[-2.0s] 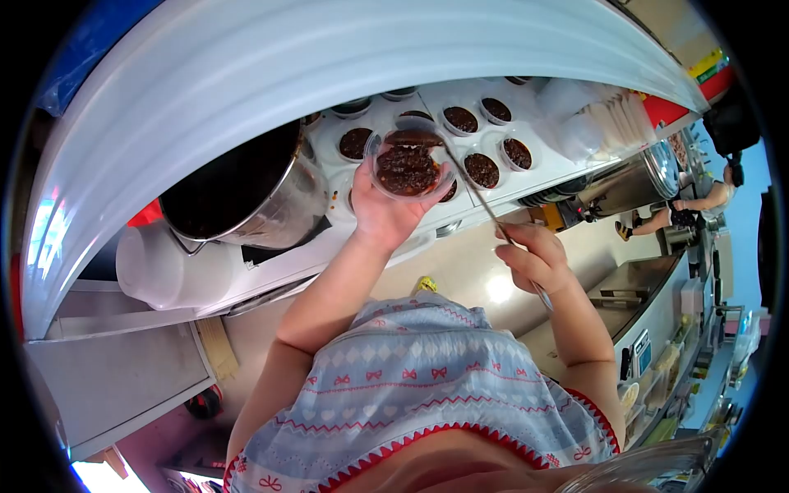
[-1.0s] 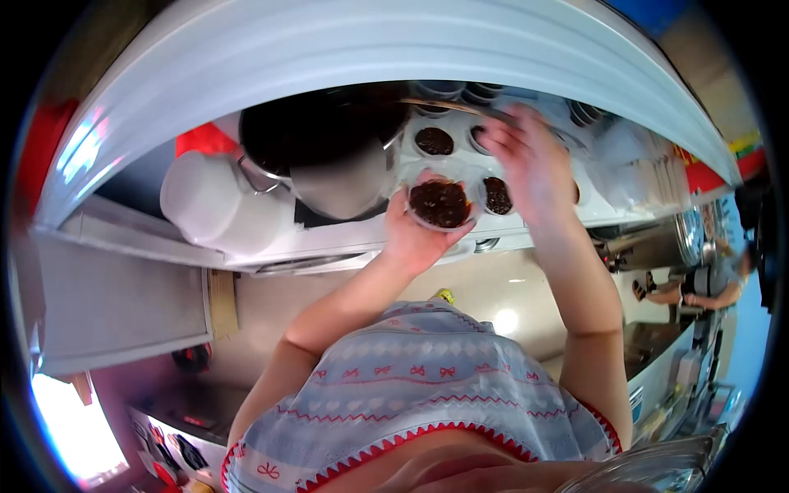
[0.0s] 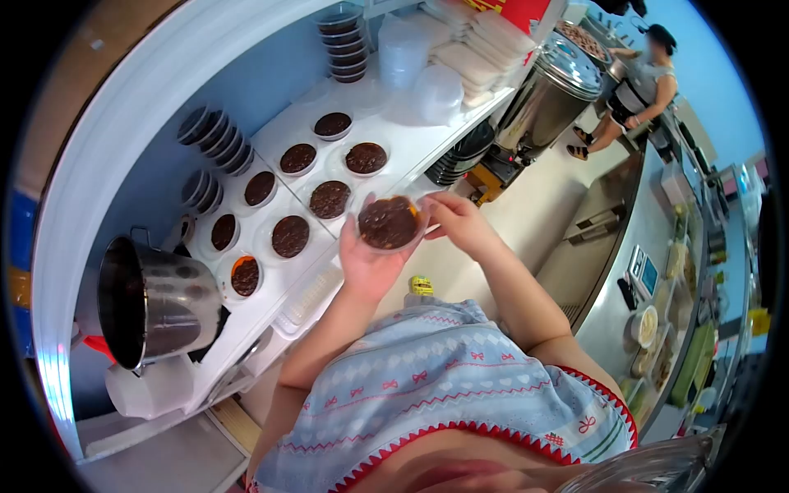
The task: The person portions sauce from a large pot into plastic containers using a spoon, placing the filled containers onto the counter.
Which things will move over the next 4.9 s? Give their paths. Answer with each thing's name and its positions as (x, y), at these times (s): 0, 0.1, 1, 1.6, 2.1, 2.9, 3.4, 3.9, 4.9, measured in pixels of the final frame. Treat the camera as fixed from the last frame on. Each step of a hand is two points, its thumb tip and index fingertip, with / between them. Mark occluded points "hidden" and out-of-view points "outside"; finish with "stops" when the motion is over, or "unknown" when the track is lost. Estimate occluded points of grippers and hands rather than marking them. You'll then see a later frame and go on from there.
long metal spoon: hidden hidden hidden hidden hidden (129, 349) (107, 355) (130, 391) (131, 410)
round clear plastic container: (390, 222) (420, 189) (408, 136) (401, 134) stops
round clear plastic container: (362, 101) (362, 101) (362, 101) (361, 100) (366, 134) (225, 344) (219, 358) (216, 354) (208, 351)
left hand: (349, 216)/(374, 195) (382, 181)/(406, 164) (397, 160)/(418, 159) (398, 179)/(414, 168) (340, 173)/(354, 149) (186, 378)/(194, 339) (178, 377)/(192, 348) (173, 374)/(192, 343) (169, 371)/(185, 343)
right hand: (425, 204)/(416, 210) (458, 172)/(444, 179) (435, 127)/(435, 135) (382, 102)/(378, 101) (409, 134)/(405, 124) (154, 371)/(132, 332) (124, 360)/(108, 361) (152, 400)/(139, 407) (156, 422)/(140, 427)

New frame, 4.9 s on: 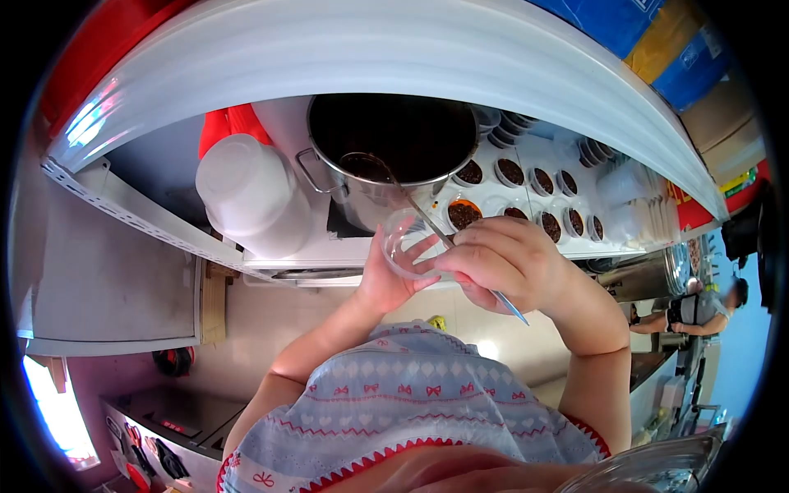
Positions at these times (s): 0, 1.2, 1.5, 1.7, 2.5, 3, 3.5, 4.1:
long metal spoon: (434, 228) (475, 130) (524, 144) (565, 190) (550, 261) (546, 265) (545, 263) (562, 232)
round clear plastic container: (417, 244) (455, 229) (472, 213) (483, 207) (506, 208) (508, 213) (504, 215) (489, 214)
left hand: (376, 224)/(413, 217) (415, 209)/(446, 203) (437, 195)/(467, 192) (449, 188)/(478, 186) (474, 185)/(504, 186) (476, 189)/(510, 193) (473, 197)/(504, 195) (457, 188)/(492, 189)
right hand: (458, 274)/(449, 261) (555, 105)/(536, 123) (599, 139)/(580, 145) (634, 198)/(619, 199) (555, 316)/(558, 303) (551, 320)/(554, 308) (551, 318)/(550, 307) (617, 267)/(599, 258)

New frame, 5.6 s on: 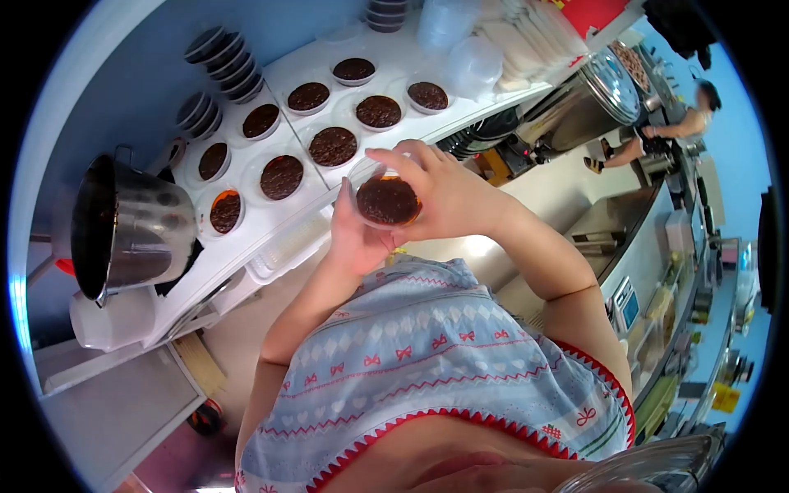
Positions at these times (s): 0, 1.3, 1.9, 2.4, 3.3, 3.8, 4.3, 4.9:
round clear plastic container: (387, 197) (399, 57) (394, 64) stops
round clear plastic container: hidden (343, 30) (343, 30) (343, 30) (333, 32) (338, 27) (319, 80) (210, 299)
left hand: (343, 181)/(390, 170) (361, 236)/(363, 220) (316, 349)/(306, 313) (262, 315)/(264, 299) (250, 356)/(250, 339) (269, 290)/(274, 280) (297, 212)/(292, 188) (202, 318)/(205, 274)
right hand: (397, 232)/(373, 155) (404, 59)/(404, 52) (381, 64)/(389, 73) (374, 70)/(380, 78) (341, 43)/(341, 41) (354, 32)/(353, 27) (358, 75)/(351, 73) (165, 291)/(124, 211)

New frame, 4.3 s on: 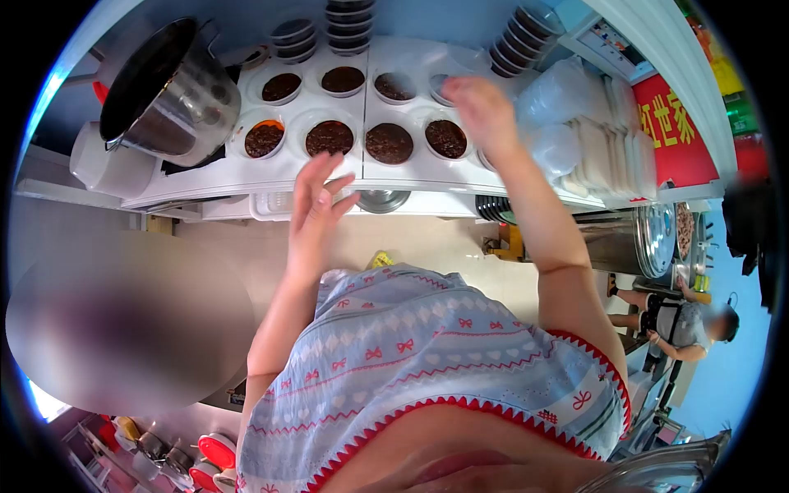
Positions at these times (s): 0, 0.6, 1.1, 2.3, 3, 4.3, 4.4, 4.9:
long metal spoon: hidden hidden (123, 121) (144, 119) (139, 115) (159, 89) (165, 87) (397, 54)
round clear plastic container: (419, 86) (205, 210) (140, 214) (143, 190) (141, 187) (155, 163) (158, 158) (215, 137)
left hand: (326, 188)/(335, 162) (188, 220)/(214, 184) (133, 216)/(157, 187) (139, 187)/(170, 163) (141, 184)/(172, 160) (153, 158)/(191, 139) (155, 153)/(193, 134) (203, 138)/(241, 122)
right hand: (453, 101)/(448, 95) (171, 181)/(179, 87) (120, 127)/(122, 118) (177, 163)/(149, 160) (172, 160)/(145, 155) (200, 68)/(192, 72) (204, 71)/(195, 73) (476, 92)/(463, 85)

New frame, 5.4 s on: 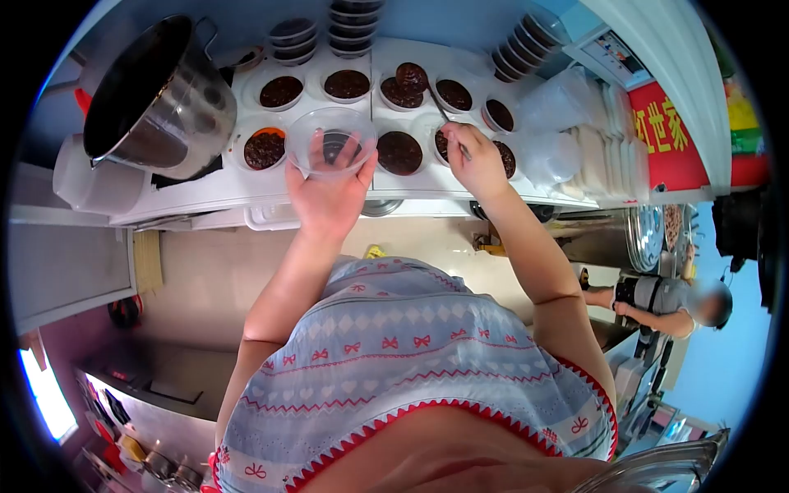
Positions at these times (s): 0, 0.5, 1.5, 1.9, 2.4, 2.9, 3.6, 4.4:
long metal spoon: (438, 106) (429, 113) (452, 94) (454, 87) (448, 96) (452, 91) (489, 65) (465, 116)
round clear plastic container: (330, 143) (360, 90) (350, 93) (346, 100) (338, 100) (339, 100) (380, 90) (398, 79)
left hand: (291, 151)/(327, 130) (325, 98)/(359, 83) (317, 99)/(348, 85) (314, 105)/(324, 89) (305, 106)/(319, 89) (305, 106)/(321, 90) (347, 89)/(362, 78) (366, 77)/(390, 62)
right hand: (449, 138)/(448, 130) (433, 142)/(433, 133) (501, 97)/(486, 97) (499, 94)/(486, 94) (474, 111)/(465, 110) (485, 104)/(474, 102) (553, 81)/(536, 79) (501, 172)/(495, 161)

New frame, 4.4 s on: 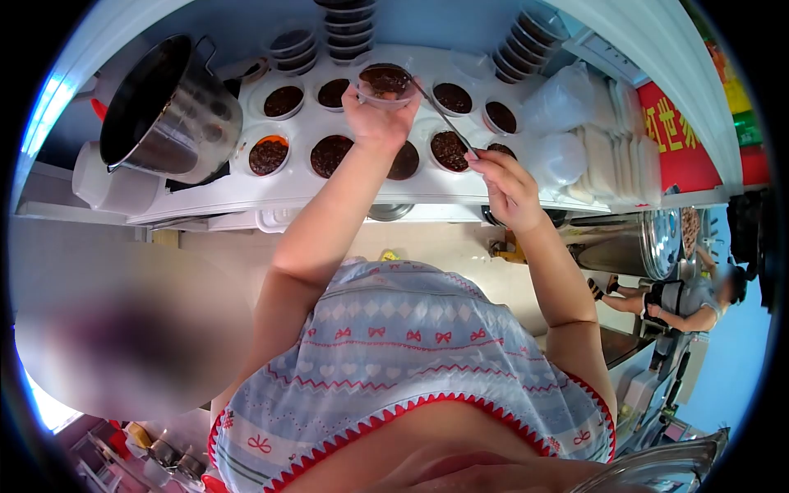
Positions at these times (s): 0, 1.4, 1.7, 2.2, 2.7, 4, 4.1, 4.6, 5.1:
long metal spoon: (444, 117) (464, 110) (472, 104) (513, 106) (483, 125) (504, 108) (504, 108) (514, 104) (502, 122)
round clear plastic container: (385, 85) (394, 83) (397, 85) (399, 82) (419, 78) (406, 80) (407, 79) (413, 82) (430, 82)
left hand: (352, 85)/(376, 69) (361, 84)/(385, 66) (364, 85)/(389, 66) (370, 86)/(391, 77) (387, 82)/(401, 67) (377, 84)/(390, 71) (377, 83)/(390, 70) (382, 82)/(396, 76) (400, 77)/(416, 57)
right hand: (485, 173)/(475, 162) (499, 158)/(492, 147) (519, 143)/(507, 130) (560, 129)/(546, 121) (490, 151)/(485, 139) (555, 121)/(541, 118) (556, 121)/(542, 118) (566, 121)/(550, 117) (533, 166)/(526, 156)

